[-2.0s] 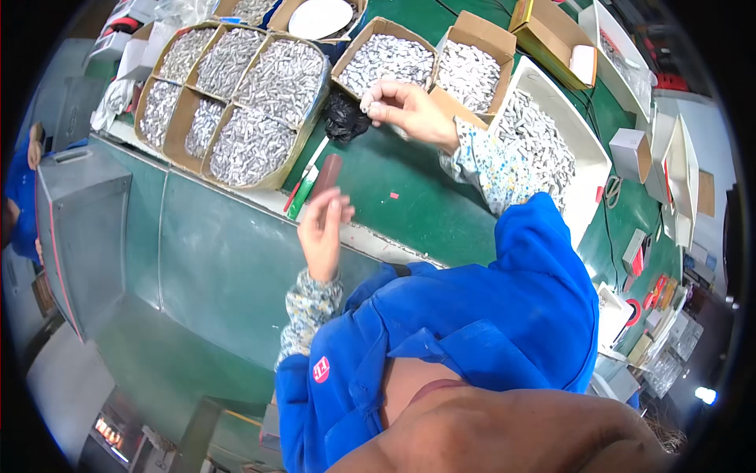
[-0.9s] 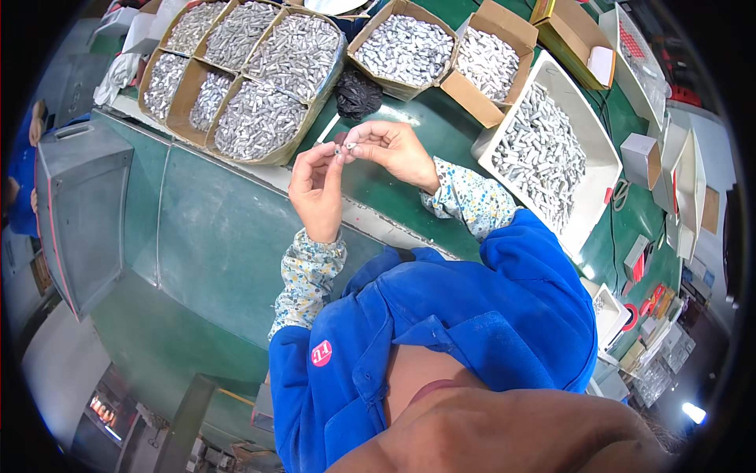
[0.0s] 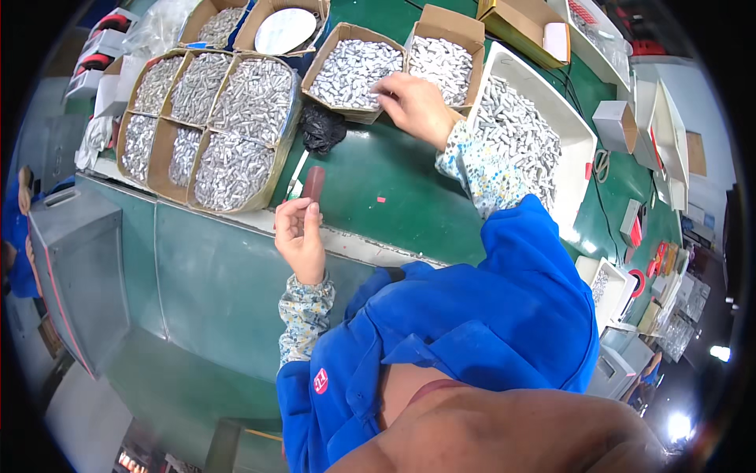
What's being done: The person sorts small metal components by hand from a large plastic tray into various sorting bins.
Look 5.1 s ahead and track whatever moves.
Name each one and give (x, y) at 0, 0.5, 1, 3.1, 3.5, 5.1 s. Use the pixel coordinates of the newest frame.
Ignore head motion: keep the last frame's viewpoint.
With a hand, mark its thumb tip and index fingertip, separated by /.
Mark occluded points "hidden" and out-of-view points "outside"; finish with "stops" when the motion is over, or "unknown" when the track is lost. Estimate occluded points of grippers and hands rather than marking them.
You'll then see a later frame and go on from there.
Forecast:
right hand: (381, 98)/(375, 89) (359, 82)/(355, 77) (351, 83)/(351, 74) (362, 74)/(356, 68) (370, 60)/(358, 63) (369, 59)/(356, 56)

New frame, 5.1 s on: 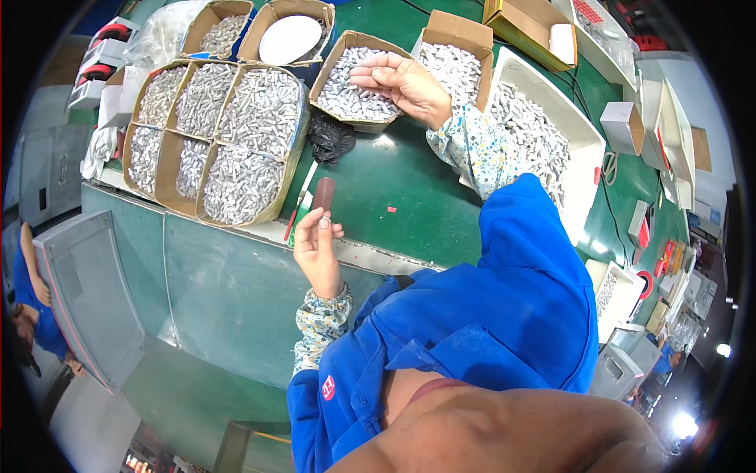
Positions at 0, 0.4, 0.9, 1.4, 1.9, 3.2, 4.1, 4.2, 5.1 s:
right hand: (374, 69)/(361, 66) (387, 63)/(378, 57) (384, 89)/(381, 81) (366, 84)/(367, 79) (349, 108)/(351, 104) (350, 105)/(348, 99) (381, 88)/(375, 81) (380, 87)/(377, 81) (349, 99)/(352, 104)

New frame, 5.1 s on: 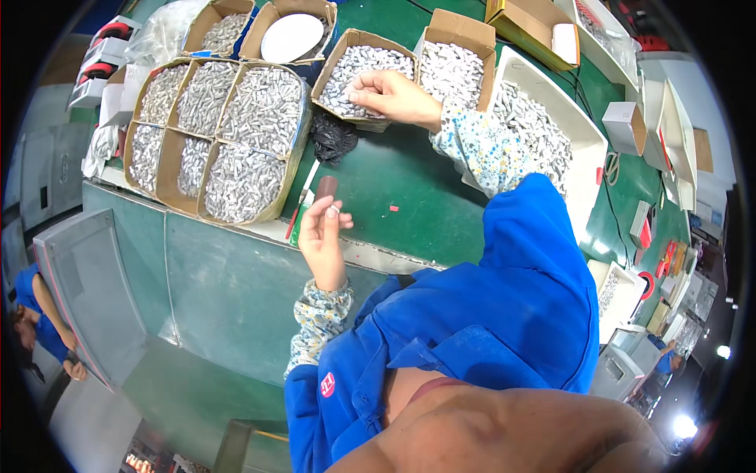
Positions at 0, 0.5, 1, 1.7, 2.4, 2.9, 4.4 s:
small silver metal component: (335, 208) (363, 132) (338, 182) (318, 269) (327, 285) hidden (318, 246)
small silver metal component: (348, 96) (364, 122) (356, 171) (350, 257) (368, 271) hidden hidden
left hand: (332, 209)/(329, 197) (365, 142)/(354, 115) (341, 186)/(336, 176) (325, 271)/(315, 261) (324, 296)/(319, 269) (328, 274)/(336, 259) (311, 249)/(313, 235)
right hand: (352, 97)/(354, 103) (371, 119)/(363, 129) (359, 171)/(351, 167) (355, 261)/(324, 245) (368, 276)/(343, 261) (359, 290)/(339, 288) (375, 58)/(371, 55)

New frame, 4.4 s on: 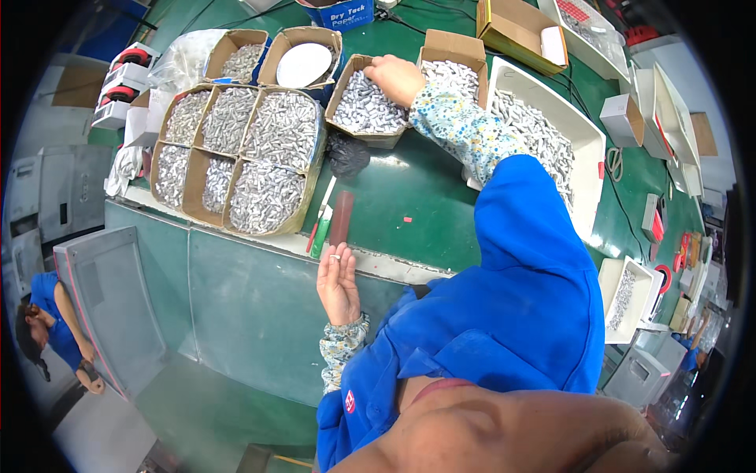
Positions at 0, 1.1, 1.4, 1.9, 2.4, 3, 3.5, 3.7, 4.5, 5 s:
small silver metal component: (337, 257) (332, 250) (331, 251) (336, 250) (334, 251) (338, 241) (340, 257) (339, 259) (350, 292) (362, 307)
small silver metal component: hidden hidden hidden hidden hidden (338, 235) (343, 255) (342, 256) (353, 302) (366, 318)
left hand: (330, 259)/(332, 247) (329, 252)/(329, 241) (327, 253)/(329, 242) (329, 252)/(331, 244) (329, 253)/(332, 242) (306, 247)/(330, 219) (310, 262)/(332, 227) (314, 267)/(333, 233) (347, 301)/(345, 291) (360, 315)/(353, 303)
right hand: (379, 80)/(376, 77) (402, 105)/(394, 101) (404, 91)/(396, 85) (397, 114)/(398, 108) (382, 120)/(383, 116) (351, 237)/(346, 230) (352, 259)/(342, 249) (351, 262)/(345, 251) (361, 301)/(352, 298) (370, 317)/(365, 316)

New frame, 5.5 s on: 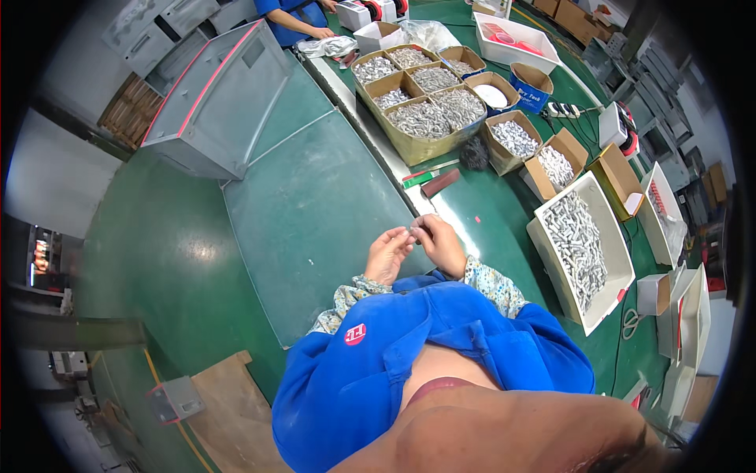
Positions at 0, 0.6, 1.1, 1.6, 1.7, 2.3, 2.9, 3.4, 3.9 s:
small silver metal component: (409, 233) (387, 247) (391, 241) (389, 241) (390, 241) (391, 243) hidden hidden hidden
small silver metal component: (413, 228) (402, 195) (401, 195) (400, 198) (400, 199) (397, 206) (400, 207) (400, 209) (417, 218)
left hand: (402, 232)/(403, 229) (384, 236)/(387, 232) (386, 231)/(389, 226) (387, 231)/(390, 226) (387, 232)/(390, 227) (388, 233)/(390, 228) (384, 232)/(387, 223) (381, 229)/(383, 220) (391, 224)/(392, 219)
right hand: (416, 230)/(416, 227) (407, 199)/(401, 194) (408, 196)/(402, 193) (406, 200)/(401, 196) (406, 200)/(402, 197) (404, 206)/(401, 202) (407, 207)/(403, 203) (409, 209)/(405, 205) (422, 219)/(416, 215)

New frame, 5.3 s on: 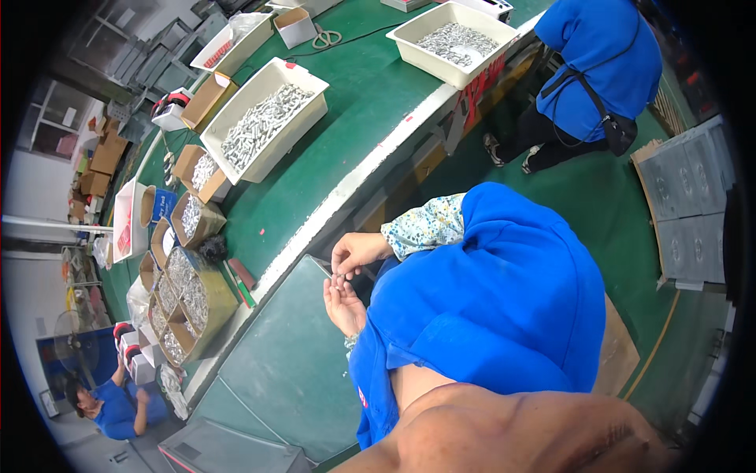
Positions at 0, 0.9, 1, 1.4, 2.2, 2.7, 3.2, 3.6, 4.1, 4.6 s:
small silver metal component: hidden hidden hidden hidden (405, 70) (410, 66) (412, 65) (414, 62) (429, 26) (442, 29)
left hand: (328, 287)/(326, 278) (370, 214)/(380, 208) (380, 185)/(388, 179) (412, 88)/(411, 88) (401, 66)/(404, 70) (406, 63)/(409, 66) (407, 62)/(411, 64) (411, 58)/(414, 61) (430, 25)/(430, 26) (444, 32)/(443, 29)
right hand: (340, 272)/(338, 274) (390, 210)/(386, 208) (399, 177)/(396, 176) (415, 83)/(414, 86) (470, 72)/(470, 72) (471, 69)/(468, 69) (455, 50)/(454, 49) (455, 50)/(454, 51) (448, 31)/(445, 29) (448, 32)/(446, 28)

